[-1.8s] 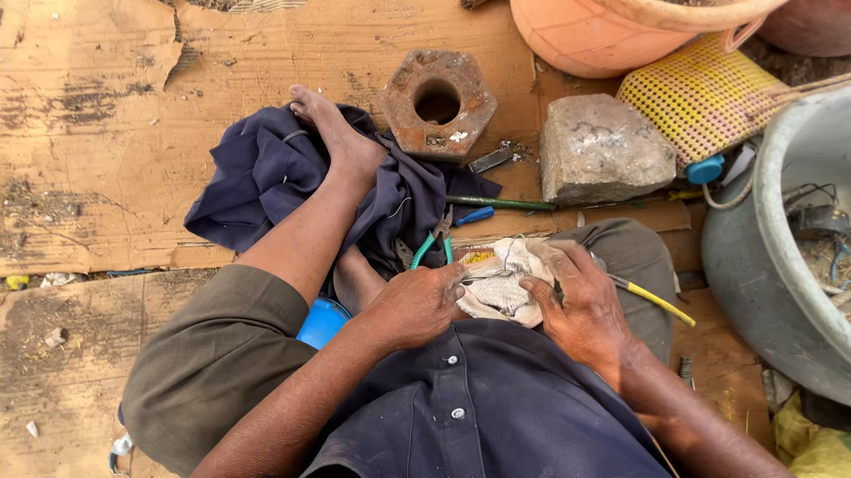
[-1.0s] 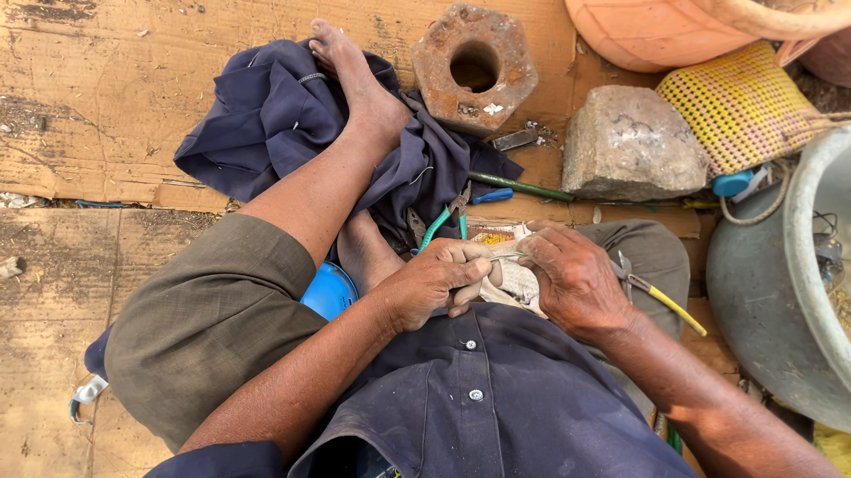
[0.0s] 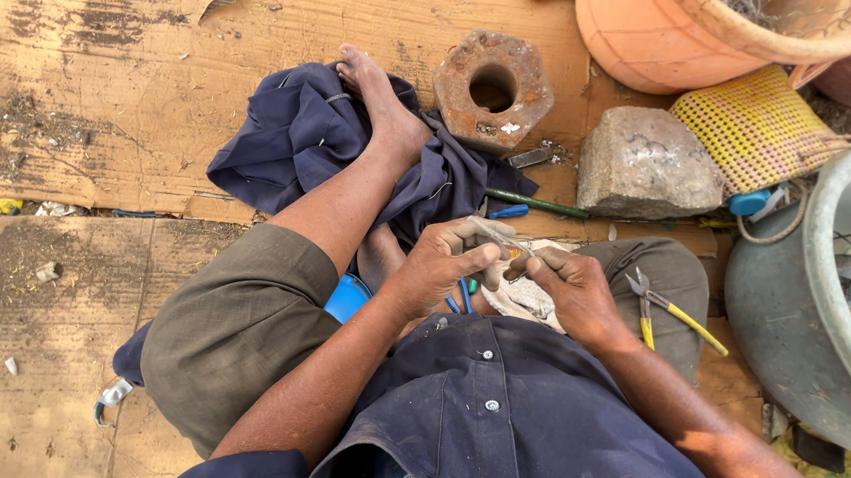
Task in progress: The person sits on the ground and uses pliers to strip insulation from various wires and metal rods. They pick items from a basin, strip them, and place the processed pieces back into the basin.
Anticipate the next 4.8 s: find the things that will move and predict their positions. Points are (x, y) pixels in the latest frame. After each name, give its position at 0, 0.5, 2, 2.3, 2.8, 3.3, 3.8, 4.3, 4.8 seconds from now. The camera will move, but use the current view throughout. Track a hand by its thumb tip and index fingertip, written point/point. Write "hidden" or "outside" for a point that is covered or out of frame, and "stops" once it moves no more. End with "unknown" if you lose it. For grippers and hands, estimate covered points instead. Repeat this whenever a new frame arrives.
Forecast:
thin grey twisted wire: (505, 239) (496, 234) (491, 226) (490, 229) (492, 253) (488, 242) (505, 228) (511, 226) (504, 226)
left hand: (496, 250)/(510, 236) (474, 214)/(489, 224) (506, 254)/(504, 253) (507, 253)/(503, 252) (500, 258)/(499, 269) (495, 248)/(483, 254) (508, 250)/(500, 249) (509, 247)/(501, 250) (496, 230)/(494, 242)
right hand: (528, 263)/(513, 273) (545, 251)/(509, 251) (525, 267)/(513, 280) (537, 262)/(524, 280) (530, 289)/(526, 277) (530, 286)/(519, 273) (519, 266)/(512, 286) (515, 275)/(516, 280) (525, 279)/(543, 273)

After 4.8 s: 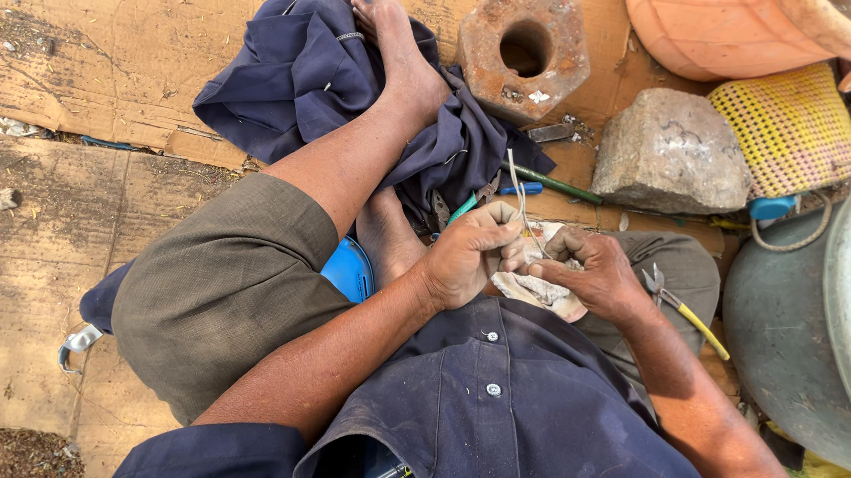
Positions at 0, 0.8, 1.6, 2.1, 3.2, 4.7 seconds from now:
thin grey twisted wire: (523, 215) (541, 222) (539, 220) (530, 223) (519, 217) (517, 242)
left hand: (517, 219)/(513, 231) (530, 243)/(530, 246) (529, 243)/(523, 247) (491, 206)/(494, 222) (511, 227)/(509, 232) (532, 277)/(537, 271)
right hand: (536, 273)/(554, 268) (549, 262)/(522, 274) (541, 265)/(527, 274) (547, 263)/(567, 260) (543, 231)/(537, 212) (527, 210)/(532, 212)

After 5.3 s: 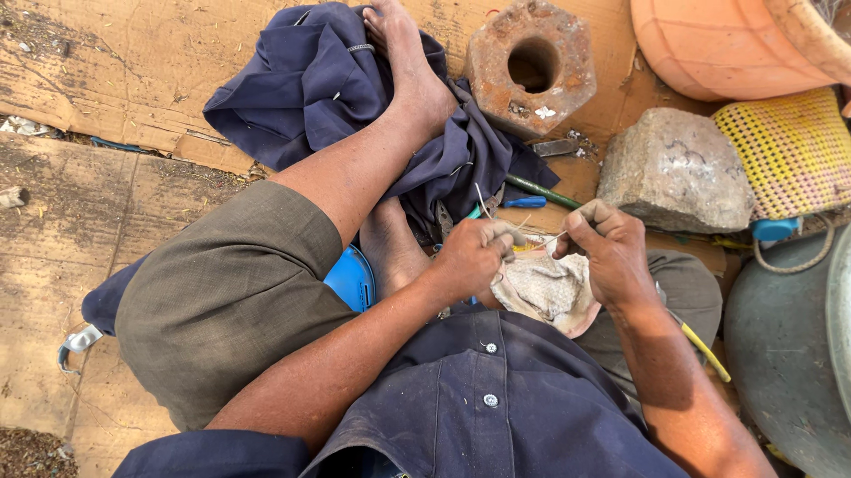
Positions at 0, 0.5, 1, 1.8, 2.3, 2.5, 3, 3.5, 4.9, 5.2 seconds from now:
thin grey twisted wire: (529, 244) (528, 275) (543, 266) (541, 270) (548, 267) (534, 264) (509, 259) (523, 258) (522, 265) (525, 254)
left hand: (510, 242)/(519, 243) (521, 275)/(526, 287) (527, 267)/(527, 271) (524, 267)/(520, 265) (534, 258)/(522, 260) (535, 257)/(522, 258) (524, 229)/(518, 240) (532, 247)/(528, 252) (528, 263)/(528, 266) (510, 260)/(517, 253)
right hand: (570, 215)/(566, 230) (574, 237)/(567, 249) (586, 230)/(575, 242) (568, 252)/(575, 249) (595, 227)/(596, 229) (578, 232)/(589, 203) (516, 275)/(516, 256) (530, 260)/(526, 258) (533, 258)/(532, 243) (524, 271)/(530, 245)

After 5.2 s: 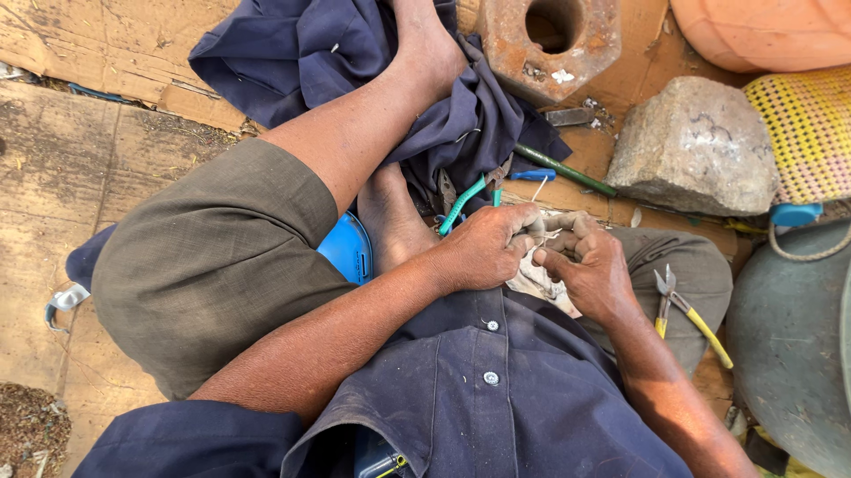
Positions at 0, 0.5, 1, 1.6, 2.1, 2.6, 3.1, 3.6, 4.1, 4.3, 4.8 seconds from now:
thin grey twisted wire: (539, 239) (549, 250) (571, 261) hidden hidden hidden hidden hidden hidden hidden hidden
short bent grey wire: (467, 134) (467, 134) (474, 151) (559, 171) (656, 241) (592, 218) (649, 203) hidden hidden hidden hidden
left hand: (524, 245)/(532, 238) (456, 169)/(459, 143) (442, 167)/(442, 153) (485, 173)/(487, 188) (570, 240)/(563, 255) (570, 229)/(591, 217) (550, 197)/(554, 223) (474, 96)/(465, 109) (492, 216)/(479, 197) (490, 232)/(477, 218) (409, 53)/(374, 42)
right hand: (536, 256)/(544, 230) (543, 237)/(539, 226) (578, 243)/(572, 233) (693, 246)/(694, 228) (649, 254)/(643, 217) (555, 224)/(551, 217) (624, 193)/(621, 198) (696, 147)/(684, 132) (665, 257)/(668, 232) (752, 285)/(760, 265) (745, 300)/(750, 283)

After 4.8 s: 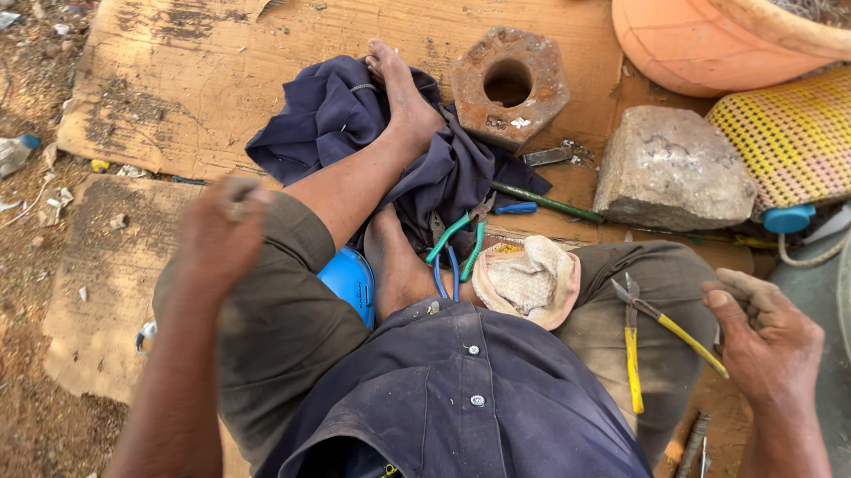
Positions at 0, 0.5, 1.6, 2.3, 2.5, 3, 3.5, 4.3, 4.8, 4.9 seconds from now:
dirty white cloth: (527, 279) (527, 279) (522, 296) (515, 288) (510, 287) (519, 292) (501, 273) stops
blue plastic container: (348, 283) (348, 283) (252, 353) (254, 354) (246, 355) (255, 274) hidden hidden hidden hidden
wire-wrapped metal rod: hidden hidden hidden hidden hidden hidden outside outside (849, 368) outside
left hand: (356, 113)/(333, 109) (379, 42)/(374, 48) (302, 295)/(285, 271) (282, 292)/(274, 277) (269, 297)/(268, 281) (289, 254)/(274, 253) (453, 255)/(448, 232) (441, 227)/(428, 213) stops
right hand: (719, 298)/(724, 280) (656, 300)/(668, 257) (562, 309)/(570, 275) (551, 297)/(560, 271) (547, 292)/(557, 273) (572, 288)/(583, 260) outside (847, 416)/outside (800, 401)/(803, 390) (812, 406)/(801, 387)

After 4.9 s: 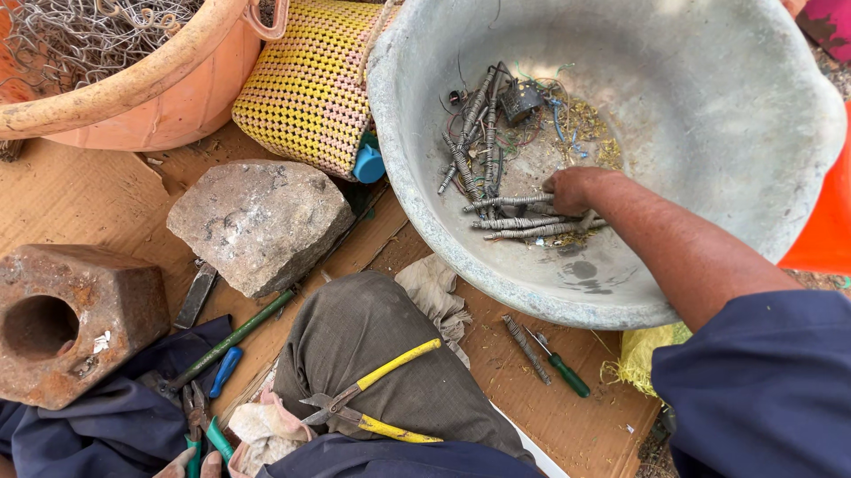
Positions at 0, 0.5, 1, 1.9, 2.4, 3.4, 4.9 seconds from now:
short black cable piece: (516, 179) (500, 183) (518, 197) (455, 235) hidden hidden outside
wire-wrapped metal rod: (511, 200) (522, 223) stops
left hand: (209, 429)/(194, 431) (212, 428)/(195, 433) (220, 443)/(209, 444) (188, 433)/(187, 400) outside outside (276, 372)/(298, 362)
right hand: (559, 207)/(546, 195) (525, 190)/(501, 167) (543, 196)/(535, 186) (541, 185)/(513, 158) (379, 462)/(346, 435) (336, 473)/(328, 456) outside

